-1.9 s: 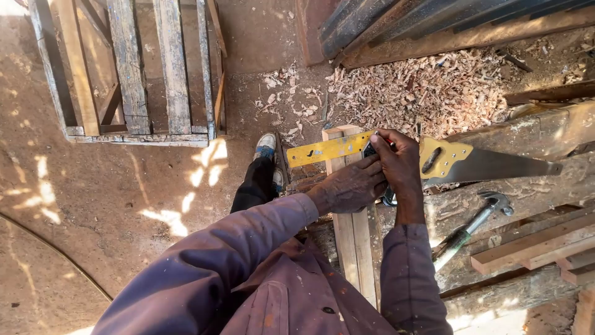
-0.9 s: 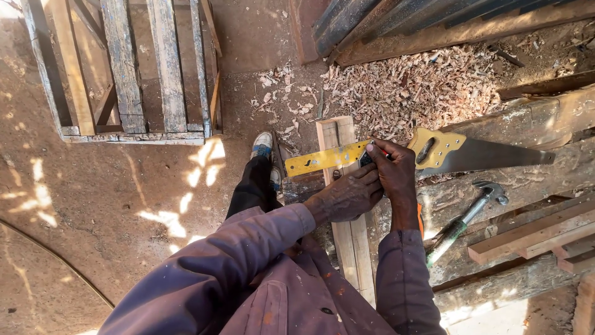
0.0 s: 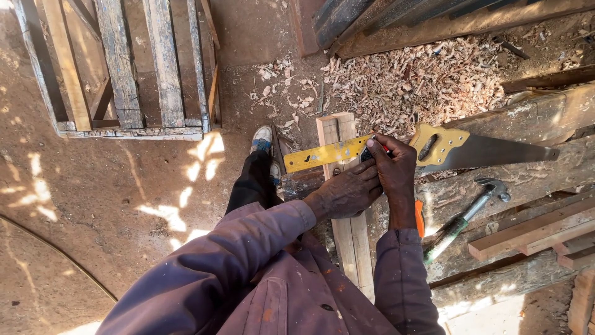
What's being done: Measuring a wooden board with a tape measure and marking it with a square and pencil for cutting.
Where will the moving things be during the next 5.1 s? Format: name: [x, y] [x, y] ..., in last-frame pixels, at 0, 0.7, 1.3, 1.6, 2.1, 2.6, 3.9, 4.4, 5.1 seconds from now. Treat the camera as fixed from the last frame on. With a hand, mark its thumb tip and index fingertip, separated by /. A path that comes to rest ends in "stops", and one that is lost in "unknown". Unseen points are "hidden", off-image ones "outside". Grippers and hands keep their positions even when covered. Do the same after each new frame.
yellow try square: [337, 152] [337, 152] [330, 155] [329, 155] [331, 155] [336, 153] [459, 217] [424, 243] [426, 241]
red pencil: [387, 151] [411, 142] [348, 143] [346, 143] [350, 140] [367, 132] hidden hidden hidden
black and yellow tape measure: [396, 179] [396, 179] [396, 179] [396, 179] [396, 179] [396, 179] [396, 179] [407, 181] [400, 286]
left hand: [380, 182]/[379, 169] [384, 190]/[386, 179] [378, 190]/[381, 186] [375, 190]/[377, 189] [373, 190]/[371, 192] [370, 191]/[366, 196] [393, 251]/[385, 239] [400, 200]/[425, 182] outside/[446, 295]
right hand: [375, 141]/[376, 133] [404, 135]/[401, 124] [349, 140]/[344, 139] [348, 140]/[341, 138] [351, 140]/[346, 139] [369, 132]/[363, 130] [461, 247]/[458, 256] [416, 265]/[413, 270] [364, 276]/[407, 267]

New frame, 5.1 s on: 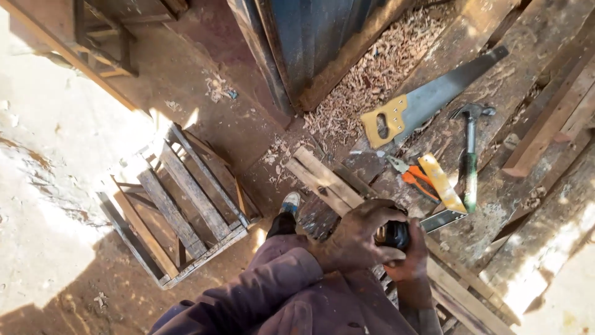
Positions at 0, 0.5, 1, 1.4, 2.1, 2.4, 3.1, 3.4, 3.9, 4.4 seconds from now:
black and yellow tape measure: [394, 234] [314, 248] [337, 245] [339, 233] [337, 232] [339, 230] [317, 231] [301, 228] [304, 227] [325, 233]
left hand: [407, 255]/[402, 215] [298, 231]/[300, 219] [276, 180]/[279, 180] [282, 171]/[283, 173] [282, 167]/[282, 170] [280, 166]/[283, 169] [283, 181]/[282, 186] [287, 197]/[290, 198] [311, 213]/[324, 203] [337, 241]/[334, 240]
right hand: [387, 249]/[410, 220] [309, 227]/[314, 224] [333, 224]/[340, 238] [342, 219]/[345, 213] [334, 210]/[357, 214] [337, 209]/[353, 222] [315, 208]/[314, 206] [288, 205]/[300, 209] [319, 222]/[317, 230] [347, 229]/[340, 239]

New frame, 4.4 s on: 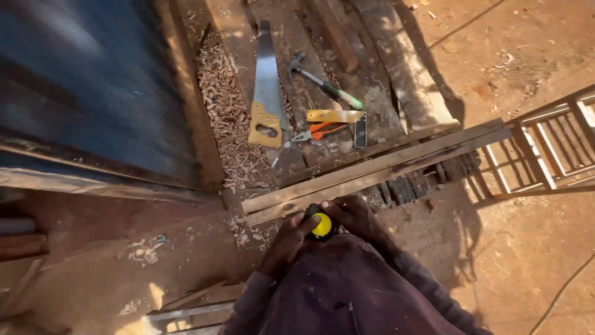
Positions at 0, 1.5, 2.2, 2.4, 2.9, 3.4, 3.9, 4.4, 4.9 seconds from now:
yellow try square: [344, 116] [346, 114] [393, 149] [365, 173] [340, 177] stops
red pencil: hidden hidden [440, 159] [407, 189] [393, 191] [380, 194] [368, 196] [371, 187] [374, 178]
black and yellow tape measure: [320, 224] [293, 158] stops
left hand: [326, 217]/[326, 219] [324, 208]/[311, 171] [318, 208]/[309, 177] [319, 211]/[307, 180] [354, 214]/[347, 177] [346, 213]/[347, 178] stops
right hand: [324, 204]/[329, 215] [363, 119]/[372, 118] [423, 150]/[422, 150] [389, 182]/[389, 182] [354, 198]/[358, 198] [351, 199]/[355, 199] [351, 198]/[354, 200] [390, 188]/[373, 196] [375, 180]/[375, 176]

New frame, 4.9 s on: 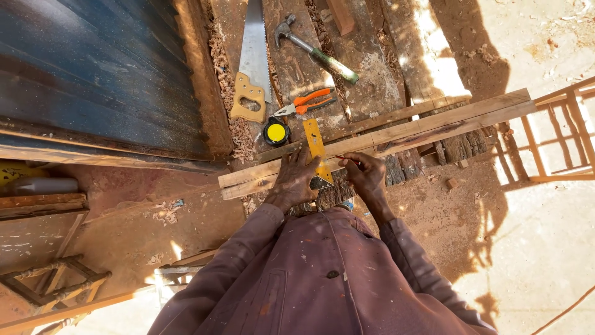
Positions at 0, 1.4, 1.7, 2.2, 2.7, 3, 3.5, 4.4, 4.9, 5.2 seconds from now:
red pencil: [344, 158] hidden hidden hidden [360, 187] [359, 188] [354, 154] [344, 148] [347, 159] [348, 168]
left hand: [318, 193]/[319, 157] [315, 195]/[318, 159] [316, 194]/[319, 159] [318, 193]/[320, 158] [329, 190]/[330, 156] stops
right hand: [345, 160]/[345, 156] [337, 171]/[329, 166] [338, 174]/[331, 171] [359, 194]/[352, 192] [369, 189]/[362, 186] [368, 189]/[362, 186] [357, 158]/[352, 153] [344, 153]/[337, 146] [349, 164]/[343, 161] [349, 169]/[345, 173]

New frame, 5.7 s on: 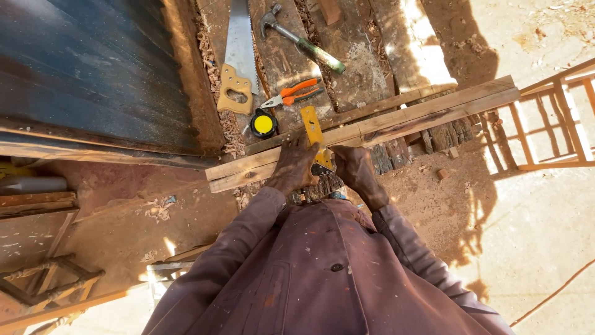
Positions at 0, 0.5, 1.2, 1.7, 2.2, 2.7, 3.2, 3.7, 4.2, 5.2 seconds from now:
yellow try square: [316, 139] [316, 139] [333, 143] [386, 147] [371, 174] [368, 202] [340, 184] [318, 174] [313, 172] [324, 174]
red pencil: [336, 173] [337, 189] [359, 167] [412, 171] [392, 203] [385, 235] [368, 214] [345, 197] [347, 195] hidden
wooden board with dark knots: [365, 140] [365, 140] [365, 140] [364, 141] [358, 145] [363, 152] [364, 152] [373, 157] [370, 157] [378, 158]
left hand: [318, 183]/[318, 146] [319, 183]/[320, 146] [310, 165]/[293, 141] [281, 179]/[276, 166] [281, 190]/[273, 178] [283, 214]/[278, 203] [292, 191]/[285, 175] [312, 199]/[297, 181] [313, 208]/[318, 183] [322, 214]/[329, 186]
right hand: [336, 154]/[331, 157] [338, 181]/[342, 184] [345, 163]/[346, 163] [398, 167]/[396, 170] [378, 198]/[375, 200] [372, 227]/[369, 230] [351, 209]/[350, 211] [331, 197]/[331, 197] [332, 195]/[332, 196] [373, 169]/[368, 181]

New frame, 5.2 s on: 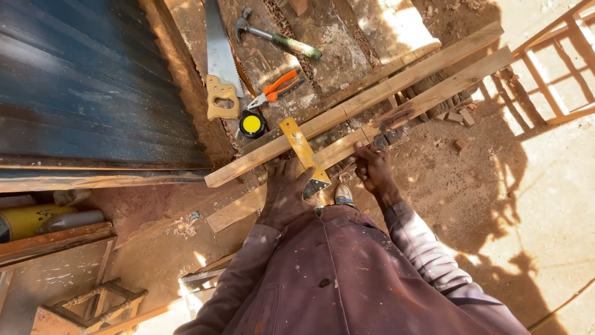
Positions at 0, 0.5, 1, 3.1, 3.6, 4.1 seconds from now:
yellow try square: [306, 156] [289, 121] [283, 126] hidden hidden [270, 132]
wooden board with dark knots: [366, 133] [357, 106] [343, 107] hidden hidden [351, 120]
left hand: [311, 197]/[312, 167] [292, 166]/[296, 138] [292, 160]/[287, 136] unknown
right hand: [356, 143]/[354, 157] [343, 114]/[348, 127] [330, 113]/[338, 126] unknown

